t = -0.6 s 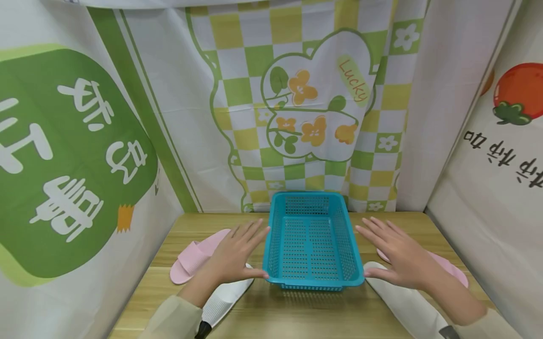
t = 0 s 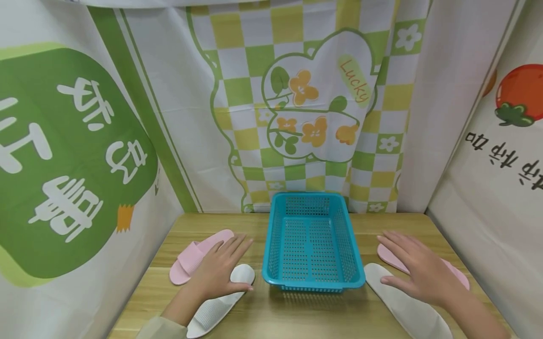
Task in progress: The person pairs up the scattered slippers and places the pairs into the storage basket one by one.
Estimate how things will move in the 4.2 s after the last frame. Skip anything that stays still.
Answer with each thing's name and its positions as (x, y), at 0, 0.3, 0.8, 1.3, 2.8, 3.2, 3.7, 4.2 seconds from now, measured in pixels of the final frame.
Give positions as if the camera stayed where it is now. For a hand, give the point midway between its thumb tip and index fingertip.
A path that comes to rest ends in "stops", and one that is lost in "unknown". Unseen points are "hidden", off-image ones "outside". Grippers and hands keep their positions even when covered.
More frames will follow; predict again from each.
left hand: (246, 261) (239, 267) (227, 282) (218, 289) (207, 298) stops
right hand: (369, 255) (376, 259) (382, 266) (388, 277) (393, 305) stops

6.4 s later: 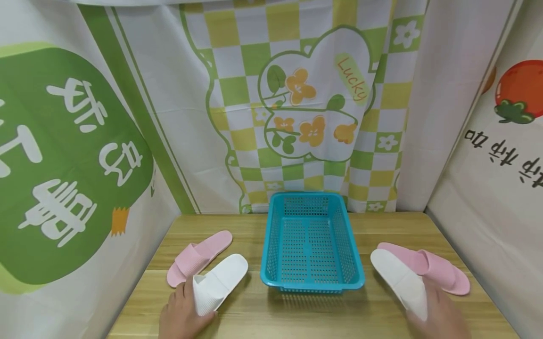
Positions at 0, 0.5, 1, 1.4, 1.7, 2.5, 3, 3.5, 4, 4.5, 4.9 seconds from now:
white slipper: (210, 291) (211, 279) (212, 269) (219, 261) (226, 255) (240, 244) (248, 240) (259, 240) (270, 240) (277, 240) (283, 243)
white slipper: (410, 288) (412, 274) (414, 263) (415, 257) (414, 253) (405, 241) (396, 239) (385, 237) (375, 239) (361, 241) (353, 244)
left hand: (198, 291) (199, 282) (199, 271) (206, 263) (211, 257) (223, 246) (232, 242) (242, 240) (254, 240) (262, 239) (267, 241)
right hand: (404, 292) (406, 281) (412, 268) (413, 263) (415, 259) (404, 250) (396, 246) (385, 245) (375, 244) (360, 247) (353, 251)

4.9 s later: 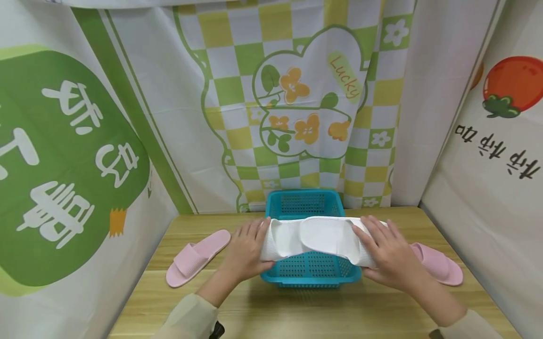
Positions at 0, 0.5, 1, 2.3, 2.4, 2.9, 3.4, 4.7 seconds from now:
white slipper: (281, 239) (287, 242) (291, 244) (302, 248) stops
white slipper: (349, 238) (342, 241) (335, 243) (328, 247) (328, 247) (324, 249) (323, 250) (319, 248)
left hand: (265, 238) (272, 241) (278, 242) (289, 245) (289, 246) (291, 247) stops
right hand: (349, 245) (344, 246) (337, 249) (324, 253) (323, 254) (319, 255) (317, 256) (312, 255)

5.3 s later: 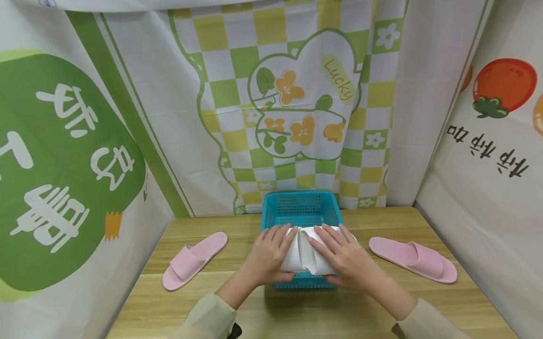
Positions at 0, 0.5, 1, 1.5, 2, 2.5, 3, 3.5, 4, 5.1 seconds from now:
white slipper: (299, 250) (297, 252) (298, 254) (298, 254) (298, 251) (298, 247) (301, 242) (306, 233) (308, 226) (306, 215)
white slipper: (314, 250) (314, 253) (315, 255) (315, 255) (314, 254) (314, 250) (316, 245) (320, 238) (321, 233) (317, 226)
left hand: (290, 248) (289, 250) (289, 252) (289, 250) (288, 249) (285, 246) (277, 246) (269, 250) (262, 255) unknown
right hand: (308, 256) (309, 262) (312, 267) (312, 266) (310, 264) (309, 260) (312, 255) (317, 247) (318, 243) (310, 230)

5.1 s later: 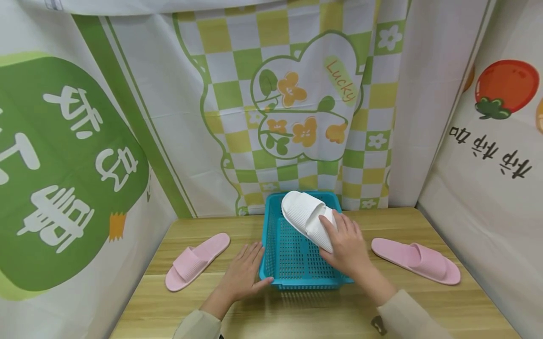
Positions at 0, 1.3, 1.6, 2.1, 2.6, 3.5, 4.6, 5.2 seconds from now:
white slipper: (309, 216) (315, 212) (315, 215) (318, 223) (319, 231) (319, 235) stops
white slipper: (320, 227) (320, 225) (318, 227) (322, 235) (322, 241) (323, 245) stops
right hand: (312, 230) (307, 222) (305, 224) (305, 229) (305, 233) (304, 239) stops

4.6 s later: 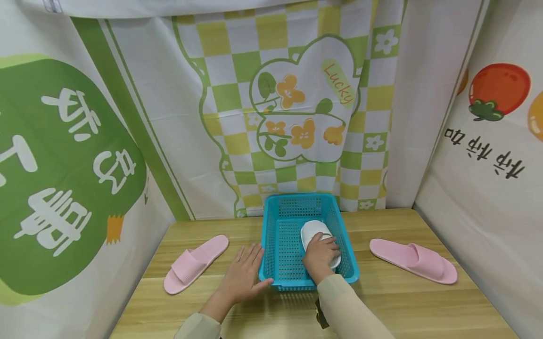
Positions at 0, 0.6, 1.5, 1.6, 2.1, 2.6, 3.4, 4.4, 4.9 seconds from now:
right hand: (305, 242) (306, 243) (306, 244) (306, 245) (304, 240) (302, 235) (305, 225) (335, 226) (361, 228)

